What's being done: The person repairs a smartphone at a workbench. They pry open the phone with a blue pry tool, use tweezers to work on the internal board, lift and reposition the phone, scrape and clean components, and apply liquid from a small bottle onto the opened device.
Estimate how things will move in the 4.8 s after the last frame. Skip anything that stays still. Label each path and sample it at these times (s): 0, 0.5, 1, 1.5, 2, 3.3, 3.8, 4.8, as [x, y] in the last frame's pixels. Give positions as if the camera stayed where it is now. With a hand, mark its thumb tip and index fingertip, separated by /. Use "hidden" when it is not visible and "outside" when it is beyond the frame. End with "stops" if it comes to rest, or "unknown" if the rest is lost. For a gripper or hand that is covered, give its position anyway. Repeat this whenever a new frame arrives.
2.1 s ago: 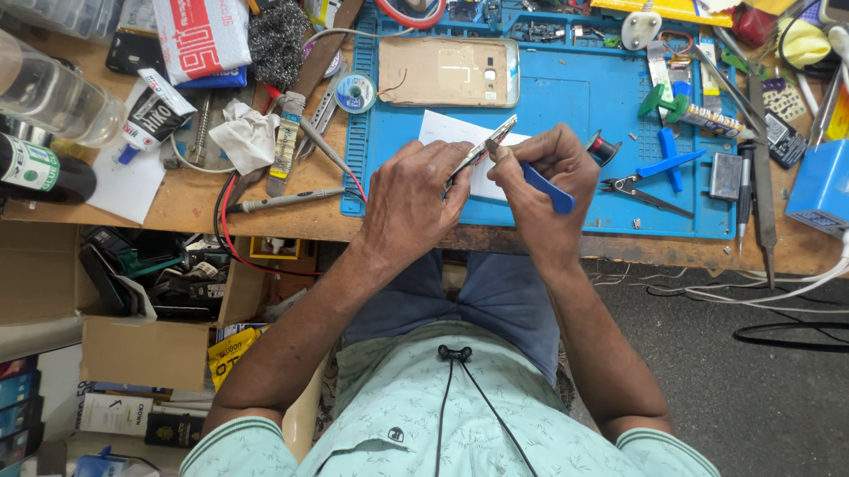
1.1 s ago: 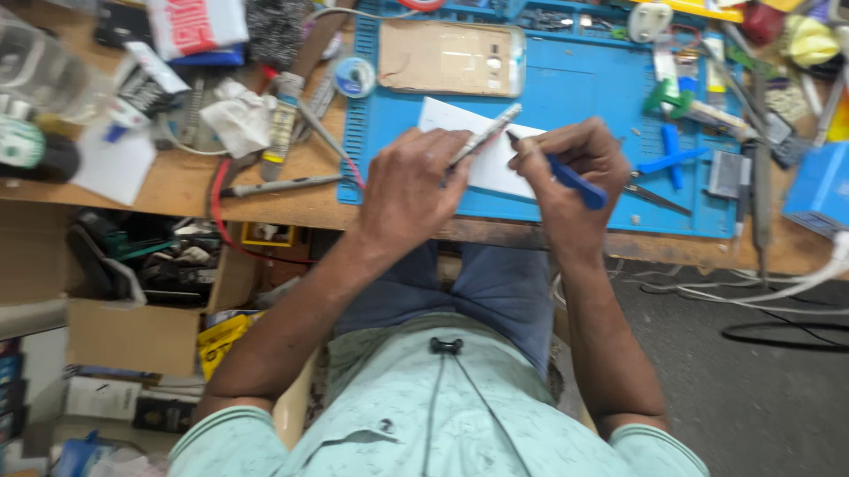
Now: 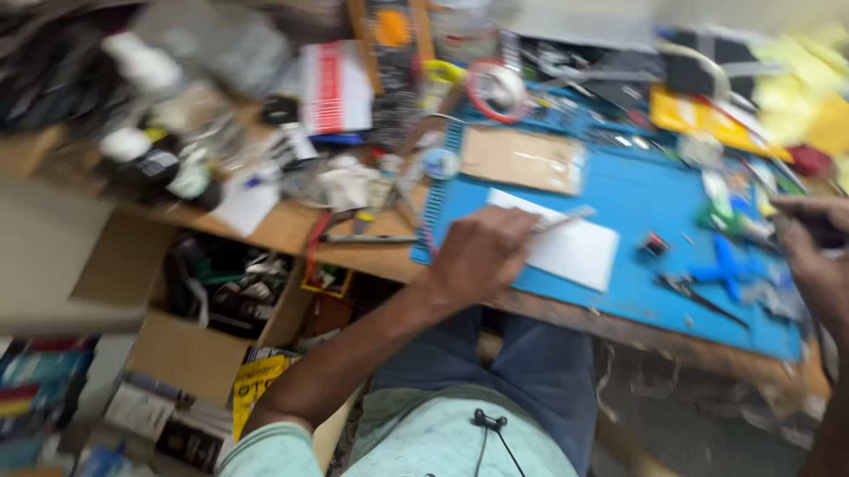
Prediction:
opened smartphone with exposed board: [554, 223] [516, 227] [495, 219] [524, 222] [549, 234] [548, 231] [544, 232] [528, 240]
green and white toothbrush: hidden hidden hidden hidden outside hidden [555, 262] [786, 292]
left hand: [526, 244]/[534, 220] [504, 239]/[520, 219] [480, 234]/[487, 216] [496, 240]/[502, 228] [533, 242]/[542, 221] [528, 244]/[537, 226] [530, 244]/[533, 227] [527, 232]/[529, 212]
right hand: [770, 210]/[766, 199] [388, 161]/[380, 154] [285, 90]/[322, 79] outside/[795, 185] outside outside [577, 282]/[564, 233] [666, 328]/[658, 300]

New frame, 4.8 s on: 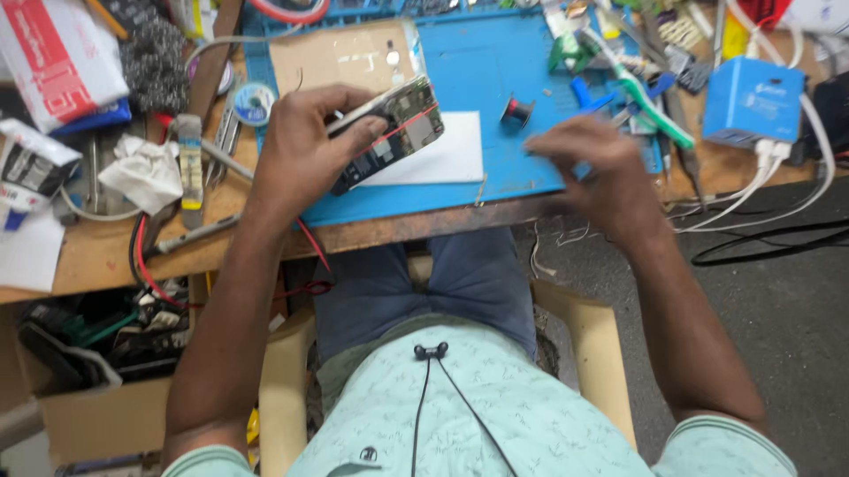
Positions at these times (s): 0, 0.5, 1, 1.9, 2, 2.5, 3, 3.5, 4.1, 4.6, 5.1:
opened smartphone with exposed board: [386, 134] [385, 132] [387, 124] [378, 128] [378, 128] [378, 128] [390, 132] [418, 148] [406, 150] [398, 136] [403, 131]
thin dark flex strip: [480, 191] hidden hidden [443, 135] [446, 140] [437, 136] [490, 102] [447, 106] [458, 124] [436, 122] [439, 116]
left hand: [380, 125]/[374, 101] [384, 119]/[382, 97] [370, 123]/[371, 102] [432, 142]/[434, 167] [435, 144]/[435, 164] [427, 136]/[427, 142] [388, 180]/[359, 105] [404, 156]/[396, 120] [408, 118]/[414, 111] [415, 163]/[419, 139] [419, 153]/[436, 141]
right hand: [553, 172]/[537, 147] [496, 194]/[490, 181] [472, 125]/[469, 116] [453, 141]/[442, 134] [457, 137]/[451, 118] [441, 146]/[437, 146] [492, 113]/[491, 116] [466, 115]/[471, 106] [470, 134]/[471, 143] [447, 127]/[457, 141] [450, 119]/[460, 134]

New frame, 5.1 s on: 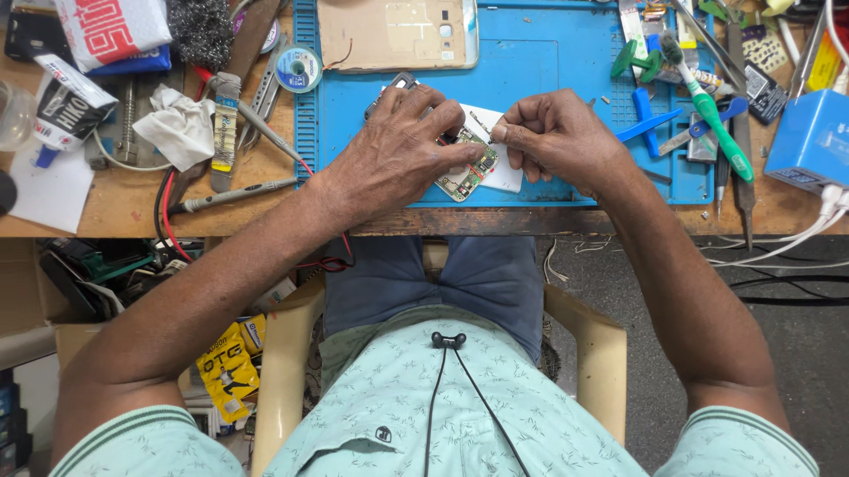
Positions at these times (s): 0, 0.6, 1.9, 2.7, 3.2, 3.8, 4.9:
opened smartphone with exposed board: [442, 139] [449, 146] [458, 135] [455, 135] [459, 140] [455, 148] [455, 98]
left hand: [455, 164]/[474, 154] [454, 171]/[484, 157] [457, 164]/[491, 152] [456, 164]/[486, 149] [461, 167]/[500, 145] [451, 175]/[490, 139] [431, 134]/[416, 114]
right hand: [492, 131]/[499, 147] [492, 136]/[498, 153] [499, 135]/[501, 143] [497, 139]/[500, 145] [498, 146]/[504, 149] [520, 141]/[518, 137] [532, 122]/[554, 75]

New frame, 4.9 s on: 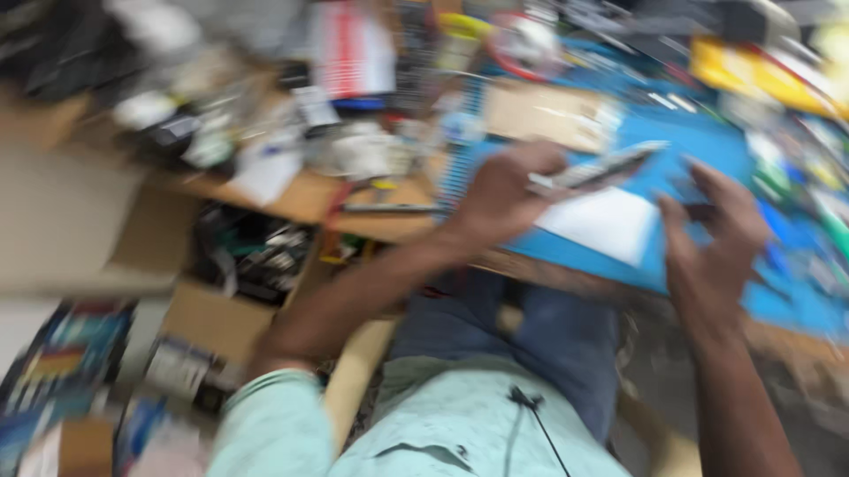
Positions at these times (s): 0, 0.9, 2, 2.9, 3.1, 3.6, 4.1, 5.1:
opened smartphone with exposed board: [597, 168] [577, 201] [594, 203] [592, 209] [592, 209] [591, 207] [588, 207] [598, 179]
black and white glue tube: [305, 119] hidden [573, 309] [685, 268] [685, 259] [665, 249] [650, 245] [713, 194]
small blue tube cap: [269, 150] hidden [526, 310] hidden hidden hidden hidden hidden
left hand: [567, 192]/[557, 175] [297, 132]/[295, 89] [539, 317]/[537, 297] [523, 224]/[539, 200] [531, 223]/[544, 206] [531, 215]/[537, 206] [530, 219]/[548, 209] [557, 172]/[563, 152]
right hand: [663, 201]/[694, 167] [645, 229]/[601, 189] [586, 313]/[588, 312] [691, 277]/[703, 283] [682, 265]/[699, 275] [669, 261]/[686, 266] [653, 251]/[662, 254] [725, 207]/[728, 204]

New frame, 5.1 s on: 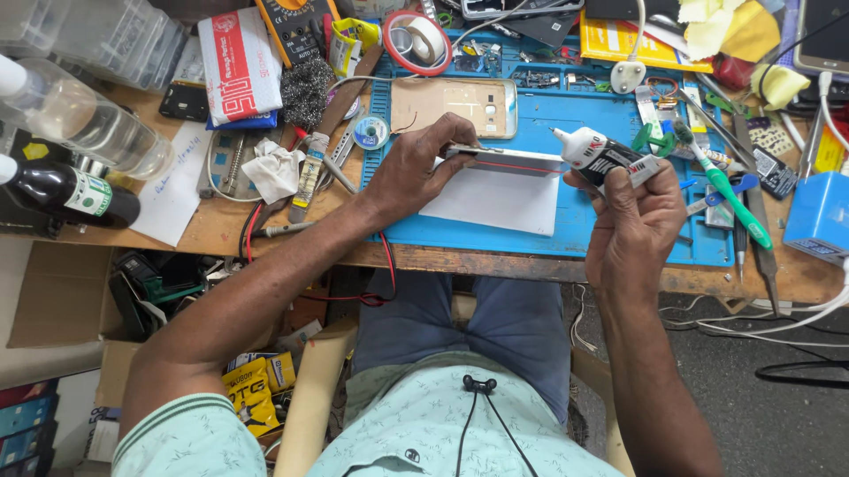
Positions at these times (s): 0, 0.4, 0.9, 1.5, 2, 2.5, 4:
opened smartphone with exposed board: [504, 160] [499, 149] [488, 142] [480, 136] [477, 137] [478, 137] [484, 142]
black and white glue tube: [606, 159] [600, 155] [528, 118] [519, 113] [511, 115] [510, 114] [522, 121]
left hand: [470, 160]/[469, 139] [460, 154]/[467, 133] [457, 146]/[463, 122] [452, 141]/[456, 117] stops
right hand: [619, 170]/[622, 166] [611, 164]/[625, 166] [529, 118]/[539, 106] [518, 114]/[530, 101] [510, 113]/[520, 104] [508, 112]/[522, 104] [522, 119]/[534, 113]

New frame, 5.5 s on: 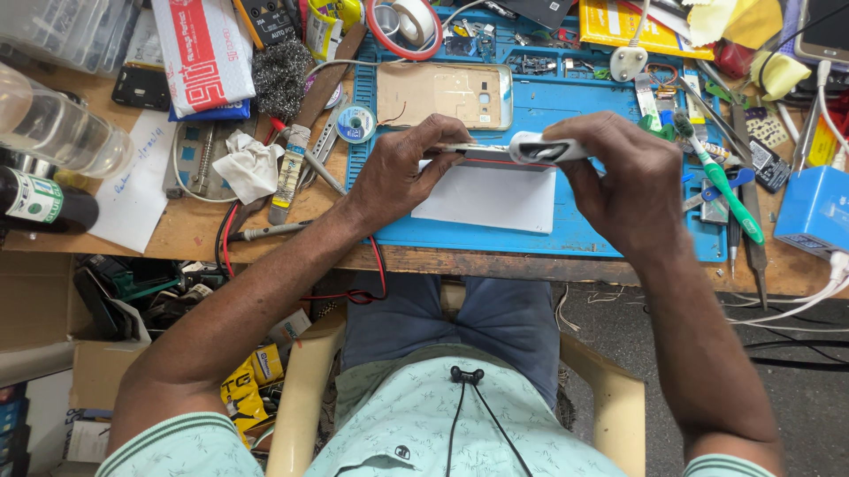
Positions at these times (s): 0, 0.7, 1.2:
opened smartphone with exposed board: [494, 155] [512, 187] [513, 196]
black and white glue tube: [545, 150] [662, 232] [667, 248]
left hand: [459, 160]/[465, 135] [461, 200]/[479, 179] [398, 160]/[409, 151]
right hand: [562, 154]/[563, 140] [683, 241]/[682, 225] [686, 261]/[676, 250]

